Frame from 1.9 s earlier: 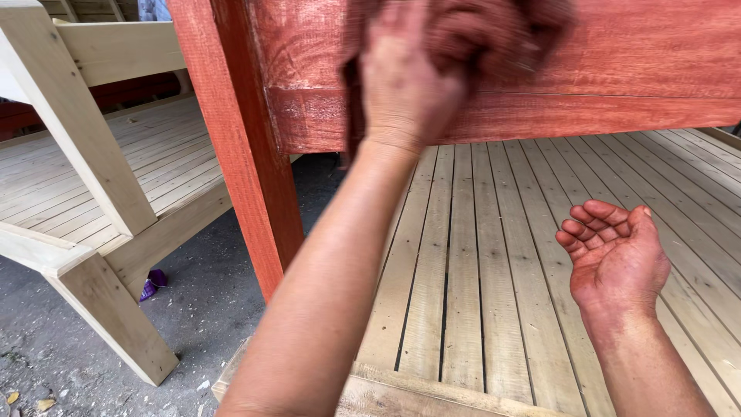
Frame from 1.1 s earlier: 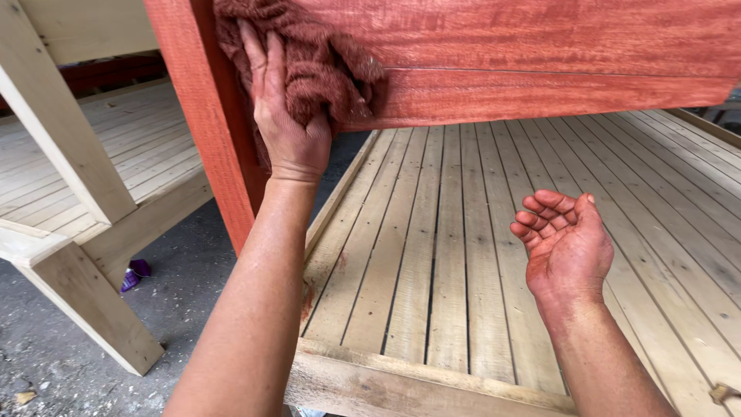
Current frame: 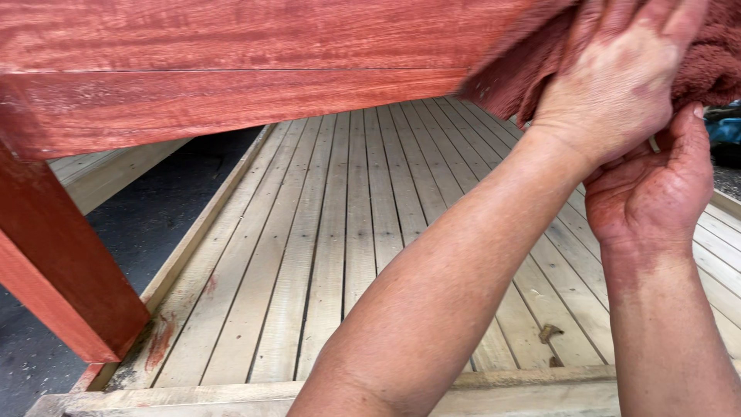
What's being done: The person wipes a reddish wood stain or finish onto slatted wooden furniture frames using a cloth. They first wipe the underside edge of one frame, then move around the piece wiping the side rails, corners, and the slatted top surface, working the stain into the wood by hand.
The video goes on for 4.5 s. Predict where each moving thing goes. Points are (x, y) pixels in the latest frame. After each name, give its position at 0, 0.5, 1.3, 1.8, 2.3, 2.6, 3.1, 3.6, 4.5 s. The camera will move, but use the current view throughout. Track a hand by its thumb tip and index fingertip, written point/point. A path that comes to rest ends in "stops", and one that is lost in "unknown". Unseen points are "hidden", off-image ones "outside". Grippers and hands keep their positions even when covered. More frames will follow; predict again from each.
reddish-brown stained cloth: (550, 58) (706, 161) (534, 234) (503, 253) (503, 275) (470, 266) (483, 289) (452, 267) (476, 219)
left hand: (680, 87)/outside (642, 178)/(682, 120) (495, 187)/(512, 207) (485, 233)/(499, 243) (489, 200)/(502, 187) (450, 164)/(462, 157) (476, 234)/(463, 204) (457, 184)/(442, 181) (477, 188)/(473, 183)
right hand: (712, 104)/(649, 74) (708, 168)/(723, 161) (635, 167)/(612, 166) (568, 153)/(537, 164) (518, 234)/(507, 216) (509, 309)/(508, 288) (528, 243)/(510, 227) (500, 272)/(488, 273) (522, 116)/(565, 81)

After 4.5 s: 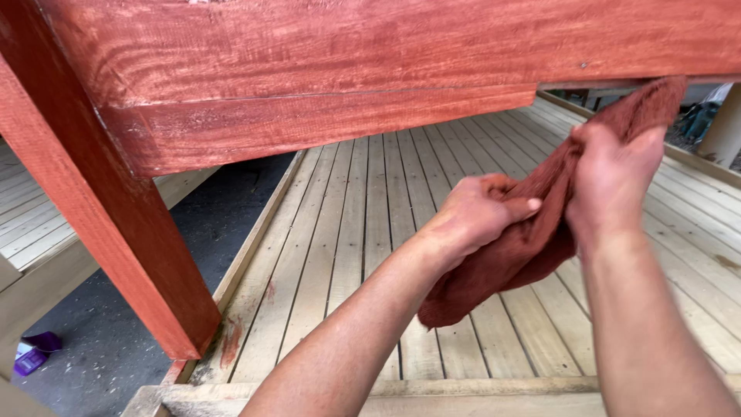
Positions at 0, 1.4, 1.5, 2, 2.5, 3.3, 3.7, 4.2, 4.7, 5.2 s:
reddish-brown stained cloth: (535, 232) (485, 237) (486, 238) (560, 266) (661, 265) outside (736, 253) outside (724, 241) (688, 242)
left hand: (538, 200)/(531, 196) (491, 220)/(488, 214) (489, 221)/(487, 216) (583, 220)/(580, 206) (709, 216)/(697, 217) outside outside outside (730, 198)/(738, 190) (668, 198)/(680, 180)
right hand: (582, 128)/(627, 92) (519, 152)/(515, 129) (504, 151)/(514, 121) (584, 156)/(588, 114) (713, 153)/(733, 118) outside outside outside outside outside

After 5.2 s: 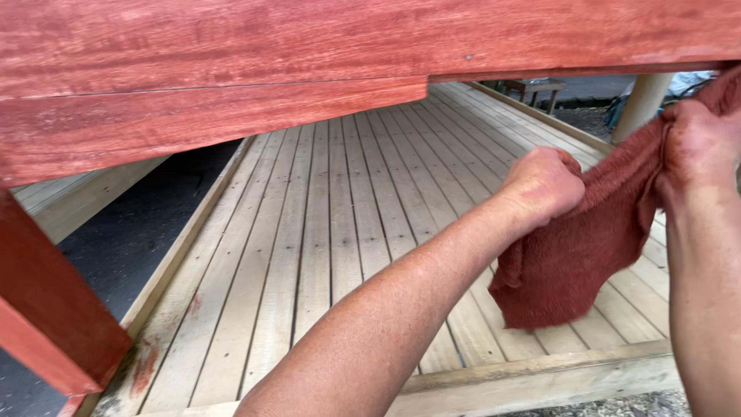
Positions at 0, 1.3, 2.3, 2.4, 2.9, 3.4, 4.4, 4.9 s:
reddish-brown stained cloth: (593, 226) (387, 239) (408, 238) (412, 236) (537, 236) (640, 246) (552, 201) (495, 183)
left hand: (570, 187)/(580, 169) (357, 201)/(378, 184) (396, 203)/(411, 187) (401, 202)/(418, 187) (532, 182)/(546, 170) (646, 183)/(659, 174) (503, 200)/(508, 195) (482, 134)/(503, 129)
right hand: (667, 111)/(717, 75) (435, 122)/(441, 108) (448, 127)/(439, 116) (439, 130)/(440, 115) (599, 134)/(605, 104) (708, 134)/outside (648, 165)/(607, 130) (451, 244)/(505, 149)

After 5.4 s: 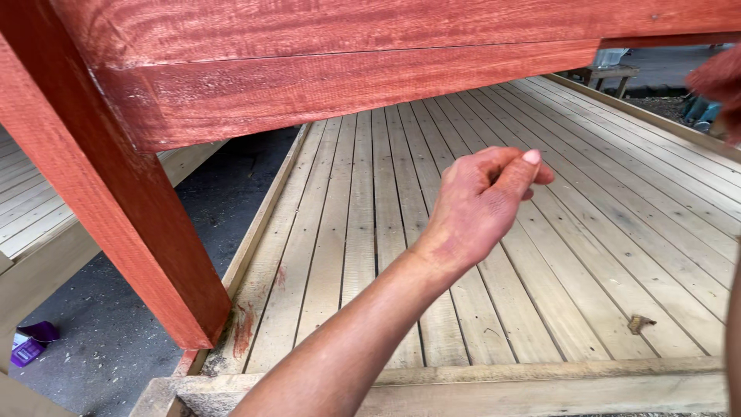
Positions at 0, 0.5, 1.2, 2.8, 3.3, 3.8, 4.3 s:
reddish-brown stained cloth: (718, 83) (478, 64) (213, 43) (323, 42) (339, 174) (246, 153) (270, 87)
left hand: (539, 153)/(546, 176) (347, 96)/(383, 121) outside unknown

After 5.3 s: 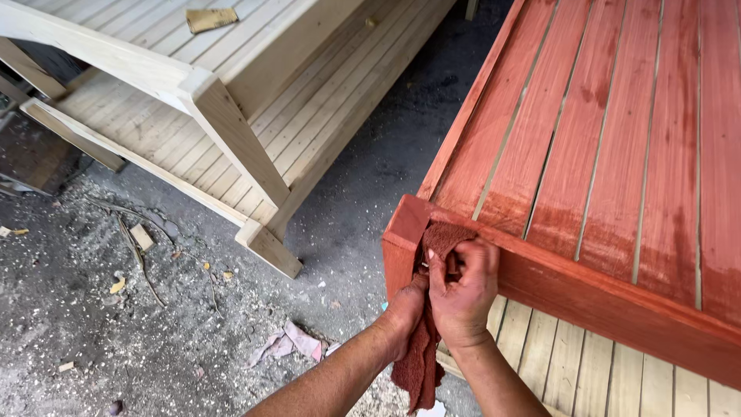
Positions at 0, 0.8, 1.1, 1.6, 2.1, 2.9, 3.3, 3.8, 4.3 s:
reddish-brown stained cloth: (426, 319) (418, 353) (415, 363) (411, 363) (411, 340) (396, 326) (423, 343) (443, 336) (483, 356)
left hand: (428, 270)/(448, 297) (430, 289)/(449, 305) (426, 298)/(444, 319) (417, 318)/(432, 336) (413, 297)/(432, 318) (403, 292)/(420, 316) (426, 326)/(438, 346) (459, 312)/(469, 319) (499, 331)/(506, 327)
right hand: (435, 253)/(455, 245) (443, 265)/(441, 260) (437, 278)/(436, 278) (431, 288)/(431, 286) (440, 259)/(441, 253) (451, 242)/(448, 242) (464, 282)/(456, 276) (484, 271)/(478, 261) (530, 297)/(551, 302)

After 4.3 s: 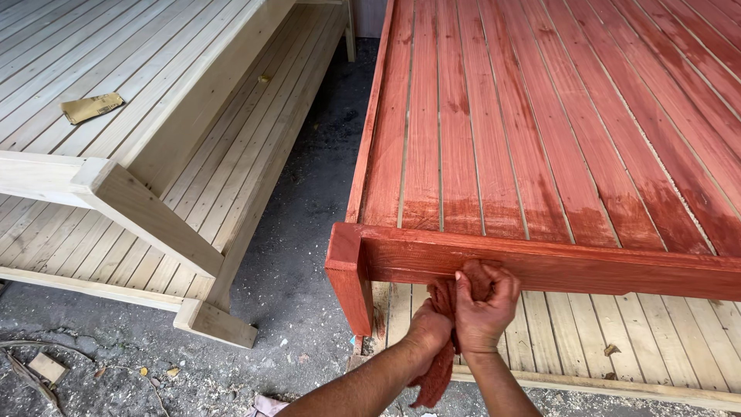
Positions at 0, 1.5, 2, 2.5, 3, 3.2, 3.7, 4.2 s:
reddish-brown stained cloth: (443, 342) (386, 362) (422, 365) (400, 365) (383, 371) (397, 366) (521, 349) (569, 326)
left hand: (450, 316)/(454, 311) (387, 316)/(399, 317) (424, 313)/(438, 322) (401, 321)/(411, 321) (383, 327)/(397, 332) (400, 326)/(411, 327) (533, 328)/(525, 321) (547, 322)/(535, 329)
right hand: (462, 277)/(478, 274) (383, 289)/(377, 270) (434, 291)/(433, 274) (401, 295)/(395, 282) (382, 296)/(378, 285) (404, 293)/(401, 283) (547, 296)/(549, 293) (635, 290)/(642, 280)

